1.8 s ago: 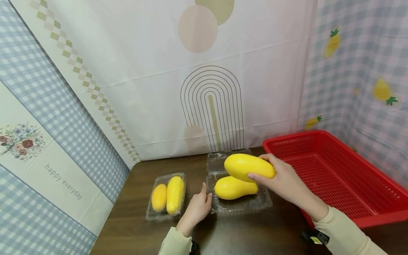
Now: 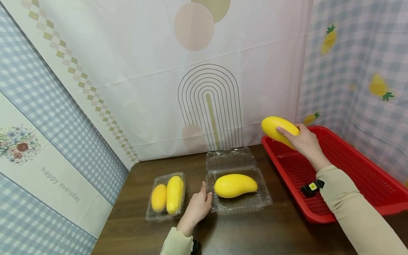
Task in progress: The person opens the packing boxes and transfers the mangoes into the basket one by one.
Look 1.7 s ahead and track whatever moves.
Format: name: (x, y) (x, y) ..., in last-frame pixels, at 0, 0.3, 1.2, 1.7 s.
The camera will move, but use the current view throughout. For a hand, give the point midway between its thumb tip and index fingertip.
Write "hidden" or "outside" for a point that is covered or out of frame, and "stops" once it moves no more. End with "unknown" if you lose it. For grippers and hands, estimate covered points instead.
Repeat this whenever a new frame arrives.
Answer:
yellow mango: (281, 132) (287, 141) (288, 159) hidden
right hand: (287, 129) (292, 138) (288, 155) unknown

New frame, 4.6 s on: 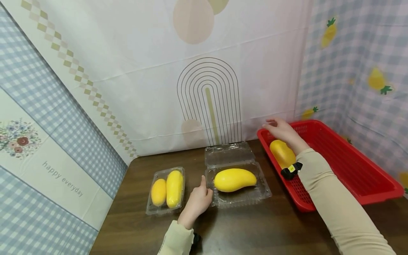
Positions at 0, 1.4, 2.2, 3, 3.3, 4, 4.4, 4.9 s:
curved yellow mango: (235, 179) (235, 179) (235, 182) (238, 186) (238, 188) (238, 190) (236, 192) (235, 192)

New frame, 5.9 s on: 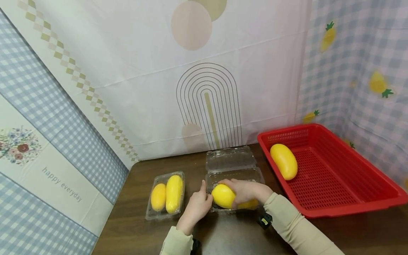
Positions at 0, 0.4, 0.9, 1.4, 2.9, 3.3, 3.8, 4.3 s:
curved yellow mango: (235, 197) (234, 197) (234, 197) (232, 191) (229, 159) (243, 153) (274, 150) (297, 163)
right hand: (227, 196) (227, 196) (228, 195) (226, 187) (223, 157) (237, 149) (266, 145) (291, 154)

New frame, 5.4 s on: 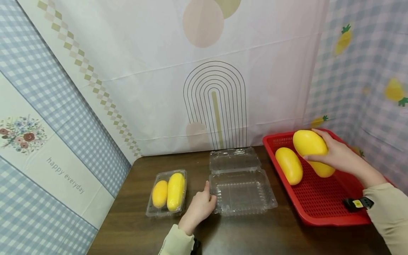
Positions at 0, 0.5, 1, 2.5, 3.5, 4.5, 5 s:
curved yellow mango: (314, 152) (313, 152) (314, 156) (320, 161) (320, 160) (321, 155) (323, 154)
left hand: (211, 186) (213, 184) (213, 184) (213, 184) (213, 184) (215, 182) (218, 179)
right hand: (310, 142) (306, 144) (305, 150) (312, 156) (313, 154) (310, 146) (297, 134)

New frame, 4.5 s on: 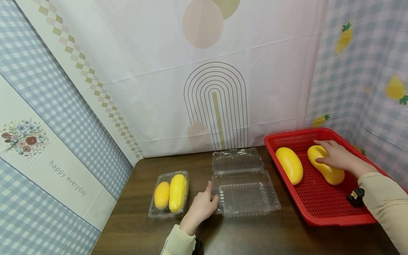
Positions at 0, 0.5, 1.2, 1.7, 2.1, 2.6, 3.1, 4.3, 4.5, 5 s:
left hand: (214, 187) (217, 184) (217, 185) (215, 187) (211, 190) (203, 183) (185, 174) (165, 174) stops
right hand: (316, 151) (303, 139) (281, 132) (263, 140) (251, 149) (234, 157) (219, 160) (195, 183) (192, 188) (189, 198)

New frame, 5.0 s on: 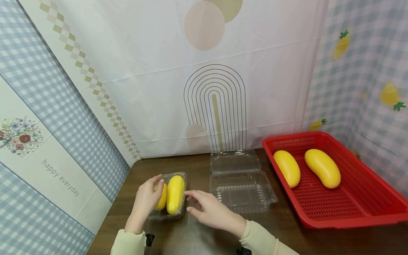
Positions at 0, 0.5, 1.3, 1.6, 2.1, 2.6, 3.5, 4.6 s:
clear plastic box with two mangoes: (167, 196) (167, 196) (170, 195) (171, 194) (175, 193) (174, 192) (173, 193) (178, 192)
left hand: (164, 177) (165, 181) (169, 183) (170, 183) (173, 181) (173, 181) (172, 181) (180, 187)
right hand: (187, 200) (188, 202) (194, 195) (195, 196) (195, 189) (190, 195) (188, 207) (190, 209)

